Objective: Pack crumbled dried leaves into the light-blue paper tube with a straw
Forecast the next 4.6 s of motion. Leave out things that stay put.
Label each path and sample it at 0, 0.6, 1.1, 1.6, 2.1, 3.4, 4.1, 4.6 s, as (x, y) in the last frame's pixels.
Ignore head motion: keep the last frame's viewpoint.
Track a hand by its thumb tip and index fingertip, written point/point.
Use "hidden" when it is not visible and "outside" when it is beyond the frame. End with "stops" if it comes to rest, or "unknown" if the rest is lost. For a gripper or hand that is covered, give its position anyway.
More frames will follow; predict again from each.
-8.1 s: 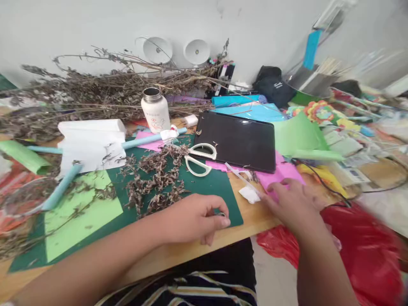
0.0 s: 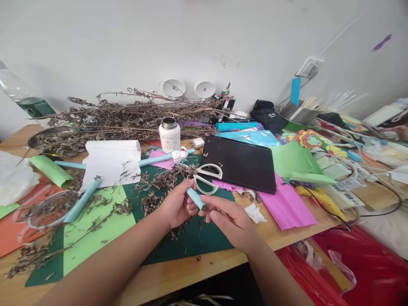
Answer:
light-blue paper tube: (196, 199) (201, 206) (205, 205) (206, 209) (205, 208) (208, 212) (213, 223) hidden
translucent plastic straw: (239, 192) (221, 203) stops
left hand: (196, 182)/(195, 190) (200, 186)/(195, 194) (201, 184)/(197, 191) (203, 187)/(198, 195) (204, 188)/(200, 196) (207, 192)/(203, 200) (210, 194)/(206, 204) unknown
right hand: (211, 216)/(198, 201) (209, 220)/(205, 215) (215, 219)/(208, 210) (217, 223)/(208, 214) (217, 224)/(207, 217) (219, 229)/(213, 222) (222, 248)/(221, 237) (206, 182)/(213, 191)

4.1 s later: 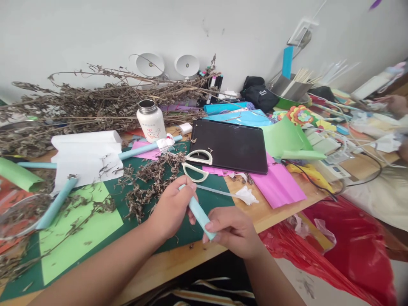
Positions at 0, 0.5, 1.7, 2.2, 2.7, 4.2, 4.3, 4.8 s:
light-blue paper tube: (199, 213) hidden (133, 168) (142, 171) (154, 175) (188, 214) (189, 216) (191, 204)
small dried stem piece: hidden hidden hidden hidden hidden (284, 163) (279, 163) (272, 182)
right hand: (211, 238)/(207, 229) (192, 170)/(201, 179) (165, 172)/(163, 160) (173, 165)/(172, 168) (197, 171)/(199, 176) (298, 165)/(303, 179) (292, 168)/(296, 185) (215, 235)/(214, 226)

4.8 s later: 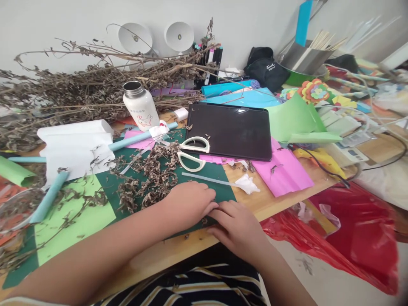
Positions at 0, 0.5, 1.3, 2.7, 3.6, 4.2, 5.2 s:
light-blue paper tube: (179, 197) (179, 185) (181, 236) (197, 227) (188, 236) (189, 231) (192, 242)
small clump of crumbled dried leaves: hidden (213, 202) (210, 207) (204, 198) (204, 198) (204, 198) hidden
left hand: (215, 203)/(206, 205) (204, 188)/(192, 194) (180, 240)/(187, 236) (197, 230)/(197, 228) (191, 243)/(198, 239) (191, 235)/(196, 232) (199, 250)/(195, 240)
right hand: (210, 225)/(209, 216) (224, 208)/(220, 200) (207, 215)/(207, 199) (194, 230)/(194, 234) (195, 226)/(198, 238) (234, 213)/(223, 204) (202, 203)/(202, 200)

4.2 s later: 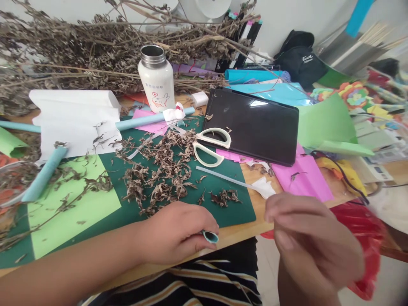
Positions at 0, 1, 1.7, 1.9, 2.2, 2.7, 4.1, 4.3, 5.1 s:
light-blue paper tube: (210, 237) (213, 249) (209, 232) (210, 231) (209, 232) (209, 233) (209, 237) (214, 238) (213, 238)
small clump of crumbled dried leaves: (225, 198) hidden (214, 234) (220, 230) (211, 231) (215, 237) hidden hidden hidden
pinch of crumbled dried leaves: hidden hidden (225, 195) (225, 195) (225, 195) (225, 195) (225, 195) (225, 195) (240, 194)
left hand: (214, 243)/(218, 240) (222, 260)/(216, 247) (221, 246)/(213, 232) (222, 249)/(214, 230) (222, 247)/(212, 232) (223, 250)/(215, 234) (222, 250)/(215, 239) (221, 254)/(214, 240) unknown
right hand: (271, 227)/(271, 220) (217, 203)/(216, 199) (222, 233)/(220, 235) (229, 229)/(228, 229) (219, 231)/(215, 232) (225, 235)/(220, 244) (228, 269)/(218, 256) unknown

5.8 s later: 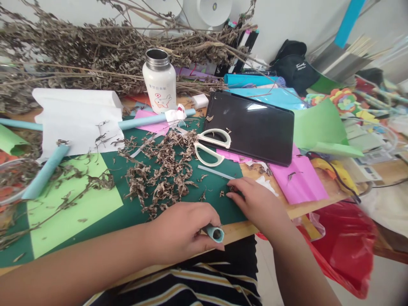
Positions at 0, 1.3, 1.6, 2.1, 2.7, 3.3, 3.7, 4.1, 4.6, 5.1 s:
light-blue paper tube: (215, 234) (210, 232) (210, 233) (213, 236) (209, 227) (212, 226) (207, 225) (212, 228) (191, 195) (116, 156)
pinch of crumbled dried leaves: (234, 190) hidden (213, 244) (210, 249) (205, 236) (213, 229) hidden hidden hidden hidden
left hand: (222, 246)/(213, 235) (222, 242)/(213, 234) (223, 245)/(216, 235) (219, 245)/(217, 238) (222, 239)/(216, 231) (223, 236)/(215, 228) (220, 233)/(210, 229) (221, 240)/(215, 232) (195, 203)/(204, 185) (110, 147)/(112, 120)
right hand: (231, 192)/(228, 189) (219, 237)/(215, 238) (233, 238)/(217, 237) (229, 241)/(231, 255) (223, 234)/(223, 230) (222, 231)/(223, 237) (227, 240)/(213, 230) (239, 246)/(232, 248) (200, 216)/(198, 206) (181, 188)/(177, 182)

